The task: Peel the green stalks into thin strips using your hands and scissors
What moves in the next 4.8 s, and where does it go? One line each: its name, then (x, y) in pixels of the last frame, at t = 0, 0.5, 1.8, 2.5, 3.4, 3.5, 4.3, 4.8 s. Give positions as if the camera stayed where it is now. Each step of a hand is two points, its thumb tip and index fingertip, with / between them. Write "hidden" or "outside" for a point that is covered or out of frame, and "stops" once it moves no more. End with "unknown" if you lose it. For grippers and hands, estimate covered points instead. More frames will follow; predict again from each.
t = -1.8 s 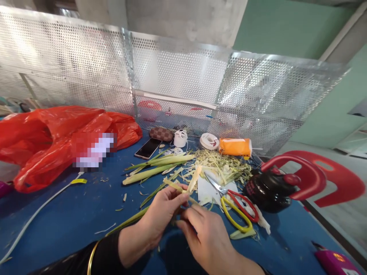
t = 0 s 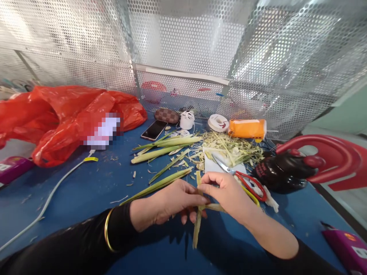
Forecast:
crossed pale green leaf strips: (201, 206) (201, 208) (197, 190) (198, 200) (203, 181) (202, 180) stops
red plastic bag: (66, 118) (66, 118) (66, 118) (66, 118) (66, 118) (66, 118) (63, 112) (51, 117)
left hand: (211, 201)/(208, 214) (211, 213)/(209, 222) (206, 190)/(204, 194) (202, 204)/(206, 208) (143, 148)/(139, 154) (123, 139)/(115, 146) (86, 112)/(61, 121) (204, 177)/(199, 180)
right hand: (200, 186)/(203, 193) (200, 187)/(203, 195) (205, 177)/(211, 185) (199, 184)/(200, 191) (205, 172)/(206, 182) (205, 171)/(206, 181) (205, 169)/(206, 182) (208, 172)/(205, 180)

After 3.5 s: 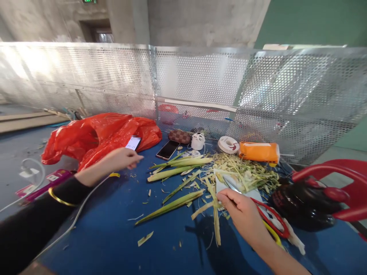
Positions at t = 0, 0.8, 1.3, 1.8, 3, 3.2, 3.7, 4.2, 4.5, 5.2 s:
crossed pale green leaf strips: (216, 203) (214, 202) (215, 201) (224, 220) (215, 223) (219, 228) (210, 205) (209, 203) (212, 204) (212, 205)
left hand: (145, 158)/(138, 164) (120, 135)/(102, 142) (218, 201)/(213, 203) (232, 224)/(227, 229) (227, 220)/(222, 226) (230, 228)/(224, 236) (219, 205)/(218, 207) (217, 205)/(215, 210) (221, 211)/(220, 213) (217, 209)/(217, 205)
right hand: (219, 194)/(219, 205) (219, 192)/(219, 206) (221, 196)/(218, 204) (221, 206)/(225, 215) (222, 208)/(226, 216) (223, 206)/(227, 216) (227, 206)/(228, 220) (218, 214)/(224, 232) (207, 219)/(204, 214) (210, 224)/(222, 239)

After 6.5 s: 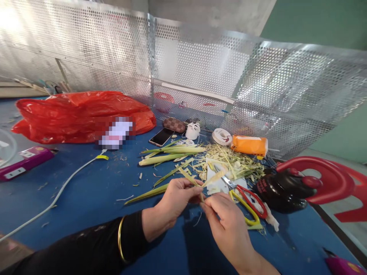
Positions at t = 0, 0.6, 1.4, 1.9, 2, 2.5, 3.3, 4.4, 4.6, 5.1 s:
crossed pale green leaf strips: (202, 189) (207, 198) (213, 209) (204, 193) (204, 193) (201, 191) (206, 196) (207, 196) (208, 194) (204, 186)
left hand: (208, 188)/(204, 187) (210, 188)/(212, 200) (214, 209)/(218, 219) (209, 202)/(211, 206) (208, 201)/(209, 204) (209, 190)/(205, 197) (208, 192)/(208, 199) (209, 199)/(208, 206) (213, 199)/(210, 203) (208, 190)/(204, 194)
right hand: (206, 203)/(209, 218) (218, 183)/(219, 193) (219, 193)/(220, 201) (212, 203)/(204, 197) (213, 202)/(203, 197) (208, 204)/(199, 198) (213, 195)/(213, 200) (212, 193)/(216, 201) (209, 193)/(214, 202) (212, 192)/(208, 191)

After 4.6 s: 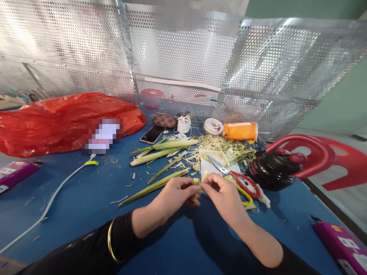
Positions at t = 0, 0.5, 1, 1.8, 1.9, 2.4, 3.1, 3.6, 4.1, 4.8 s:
crossed pale green leaf strips: (200, 184) (195, 177) (193, 179) (194, 179) (196, 180) (197, 183) (197, 187) (202, 195) (202, 199) (199, 191)
left hand: (204, 188)/(202, 193) (199, 180)/(196, 185) (199, 182)/(197, 183) (198, 180)/(195, 181) (200, 180)/(195, 181) (200, 181)/(193, 179) (198, 188)/(197, 186) (201, 199)/(202, 196) (209, 200)/(203, 207) (206, 192)/(199, 196)
right hand: (202, 183)/(207, 191) (204, 182)/(199, 182) (201, 190)/(197, 195) (204, 182)/(200, 184) (202, 180)/(202, 183) (201, 183)/(204, 191) (199, 182)/(200, 180) (204, 180)/(207, 190) stops

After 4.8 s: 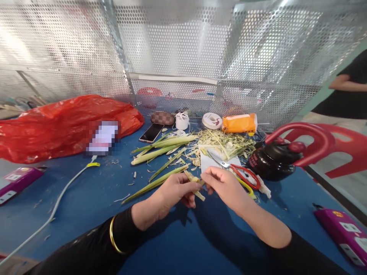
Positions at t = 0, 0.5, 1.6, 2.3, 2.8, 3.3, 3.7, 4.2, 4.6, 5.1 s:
crossed pale green leaf strips: (198, 186) (184, 172) (190, 174) (196, 185) (197, 186) (200, 193) (202, 196) (193, 182) (194, 178) (189, 176)
left hand: (204, 186)/(199, 191) (192, 167)/(190, 176) (196, 171)/(193, 172) (204, 184)/(203, 189) (206, 191)/(202, 194) (209, 199)/(207, 206) (211, 202)/(201, 211) (195, 176)/(197, 180) (201, 179)/(198, 181) (198, 176)/(193, 175)
right hand: (202, 174)/(204, 183) (199, 184)/(199, 190) (188, 195)/(191, 209) (200, 177)/(206, 185) (202, 177)/(206, 184) (197, 183)/(197, 186) (199, 179)/(200, 184) (197, 192)/(187, 187) (202, 203)/(188, 198) (198, 195)/(189, 187)

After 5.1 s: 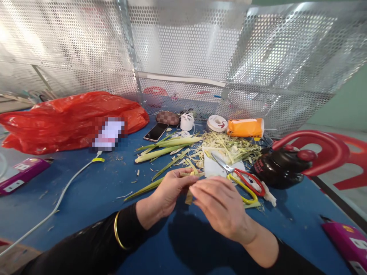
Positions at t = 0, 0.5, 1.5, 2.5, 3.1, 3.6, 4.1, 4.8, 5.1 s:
crossed pale green leaf strips: (194, 177) (196, 180) (197, 194) (201, 192) (200, 196) (202, 197) (198, 183) stops
left hand: (203, 178)/(197, 177) (208, 183)/(203, 182) (207, 193)/(205, 197) (208, 185)/(205, 195) (213, 196)/(208, 204) (209, 208)/(201, 212) (204, 176)/(204, 189) (206, 184)/(199, 192) (204, 188)/(200, 193)
right hand: (202, 198)/(193, 188) (207, 178)/(210, 188) (208, 182)/(212, 191) (204, 179)/(207, 177) (203, 182)/(209, 192) (202, 185)/(205, 192) (207, 173)/(206, 186) (205, 187)/(209, 196) (210, 179)/(212, 187)

